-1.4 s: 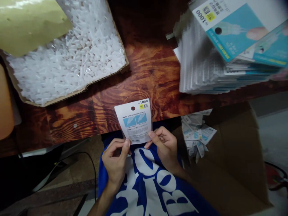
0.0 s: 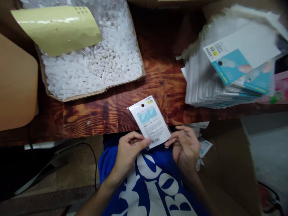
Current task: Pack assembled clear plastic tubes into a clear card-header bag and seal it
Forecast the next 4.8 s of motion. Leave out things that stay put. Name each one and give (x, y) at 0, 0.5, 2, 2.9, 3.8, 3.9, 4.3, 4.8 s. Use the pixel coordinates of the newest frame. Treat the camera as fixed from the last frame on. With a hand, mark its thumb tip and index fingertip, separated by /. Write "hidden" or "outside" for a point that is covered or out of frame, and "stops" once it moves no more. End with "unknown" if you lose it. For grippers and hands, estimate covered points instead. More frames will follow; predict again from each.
left hand: (151, 139)/(146, 140) (149, 144)/(143, 146) (120, 67)/(122, 66) (95, 60)/(102, 58) unknown
right hand: (180, 131)/(178, 131) (150, 144)/(159, 134) unknown

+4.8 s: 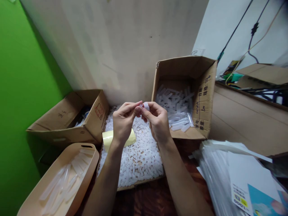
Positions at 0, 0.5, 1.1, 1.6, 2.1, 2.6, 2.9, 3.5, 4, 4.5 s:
clear plastic tube: (146, 107) (145, 109) (147, 115) (148, 114) (162, 111) (153, 116) (148, 115) (150, 116) (148, 115) (149, 111)
small white plastic nozzle tip: (141, 106) (139, 108) (139, 113) (140, 113) (154, 108) (144, 116) (139, 115) (141, 115) (138, 114) (140, 107)
small clear plastic cap: hidden hidden hidden hidden hidden (131, 116) (134, 115) (135, 115) (137, 114) (139, 106)
left hand: (142, 107)/(143, 103) (136, 108)/(143, 103) (137, 112)/(140, 110) (139, 115)/(142, 113) (139, 131)/(139, 132) (131, 117)/(131, 116) (134, 114)/(134, 114) (132, 115)/(135, 115) (139, 115)/(139, 113) (136, 105)/(142, 104)
right hand: (139, 108)/(140, 108) (142, 110)/(138, 103) (140, 117)/(140, 113) (142, 114)/(141, 112) (155, 111)/(156, 111) (147, 117)/(145, 115) (141, 116)/(139, 113) (143, 117)/(142, 114) (141, 118)/(142, 112) (147, 111)/(149, 110)

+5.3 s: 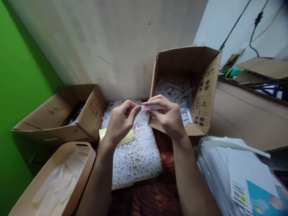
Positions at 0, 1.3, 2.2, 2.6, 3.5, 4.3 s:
clear bag with blue and white header card: (250, 180) (250, 180) (191, 146) (147, 144) (120, 142) (123, 147)
clear plastic tube: (153, 107) (167, 101) (180, 94) (167, 102) (118, 125) hidden
small white plastic nozzle tip: (142, 107) (155, 106) (163, 97) hidden hidden hidden
small clear plastic cap: (141, 107) (153, 106) (161, 99) hidden hidden hidden
white adhesive backing strip: (251, 149) (251, 149) (222, 107) (159, 103) (126, 101) (137, 106)
left hand: (142, 107)/(139, 114) (173, 117)/(169, 106) (182, 145)/(173, 149) (135, 144)/(130, 149) (105, 147)/(106, 154) (64, 181)/(63, 182)
right hand: (144, 109)/(144, 106) (168, 92)/(170, 93) (188, 91)/(186, 90) (183, 93)/(179, 93) (148, 105)/(131, 114) (118, 128)/(128, 131)

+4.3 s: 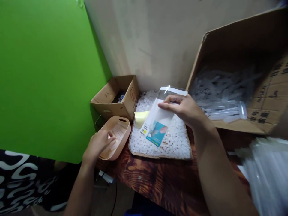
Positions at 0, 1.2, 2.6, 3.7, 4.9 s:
clear bag with blue and white header card: (157, 122) (179, 106) (171, 107) (182, 107) (187, 115)
flat translucent plastic stick: hidden (174, 102) (170, 107) hidden hidden
white adhesive backing strip: (174, 91) (195, 74) (196, 71) (177, 82) (113, 91)
left hand: (113, 137)/(112, 139) (183, 102)/(175, 110) (172, 107)/(167, 110) (186, 108)/(179, 104) (110, 88)/(110, 89)
right hand: (157, 104)/(163, 110) (183, 90)/(186, 88) (212, 75)/(185, 97) (186, 89)/(178, 92) (180, 90)/(172, 92)

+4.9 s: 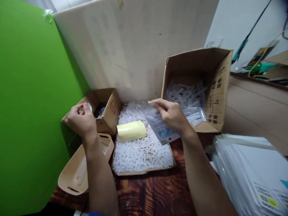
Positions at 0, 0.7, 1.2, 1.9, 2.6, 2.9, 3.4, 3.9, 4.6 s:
clear bag with blue and white header card: (163, 126) (160, 129) (163, 131) (125, 133) (160, 175) (168, 194) outside stops
white adhesive backing strip: (89, 108) (94, 104) hidden hidden hidden hidden hidden hidden hidden
left hand: (85, 105)/(86, 105) (94, 102)/(94, 104) unknown
right hand: (154, 103)/(148, 105) (151, 108)/(145, 109) (154, 106)/(147, 109) (146, 113)/(130, 122) (172, 177)/(173, 176) outside outside outside outside

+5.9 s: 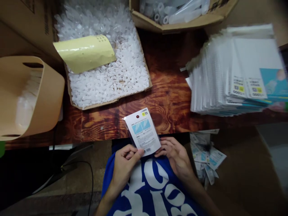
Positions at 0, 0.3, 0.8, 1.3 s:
clear bag with blue and white header card: (143, 133) (146, 135) (150, 138) (150, 133)
left hand: (143, 149)/(139, 158) (149, 155)/(144, 162) (147, 154)/(143, 161) (151, 149)/(146, 150)
right hand: (164, 145)/(160, 140) (149, 151)/(152, 142) (164, 143)/(159, 150) (163, 142)/(158, 150)

